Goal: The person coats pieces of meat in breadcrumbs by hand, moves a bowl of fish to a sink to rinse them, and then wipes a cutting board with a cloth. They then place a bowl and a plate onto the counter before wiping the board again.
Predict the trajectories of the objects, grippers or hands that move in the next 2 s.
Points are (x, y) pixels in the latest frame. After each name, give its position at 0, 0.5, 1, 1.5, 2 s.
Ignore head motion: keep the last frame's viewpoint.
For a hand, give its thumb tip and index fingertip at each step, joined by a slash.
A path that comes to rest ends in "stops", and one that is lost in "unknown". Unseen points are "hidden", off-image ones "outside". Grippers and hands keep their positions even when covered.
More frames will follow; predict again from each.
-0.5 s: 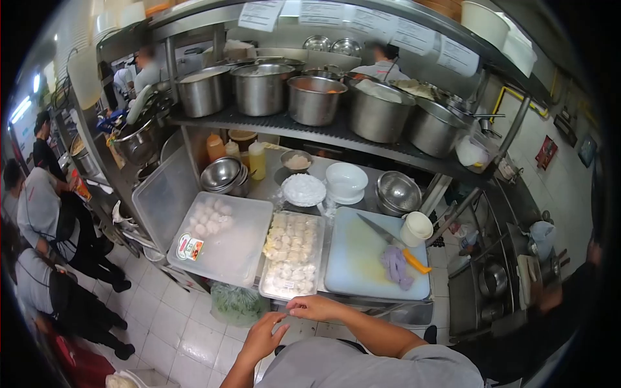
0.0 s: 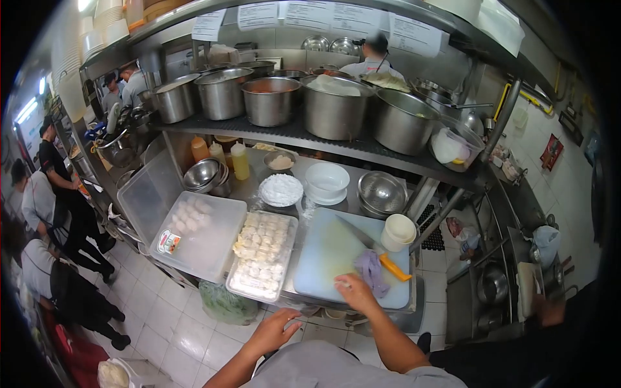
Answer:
purple cleaning cloth: (371, 271) (371, 271) (366, 265) (365, 262) (354, 257)
left hand: (299, 325)/(298, 315) (339, 335)/(336, 326) (336, 345)/(332, 337) (339, 345)/(336, 338) (346, 344)/(344, 338)
right hand: (336, 289)/(337, 280) (369, 290)/(374, 275) (362, 286)/(366, 274) (365, 271)/(366, 258) (362, 272)/(360, 256)

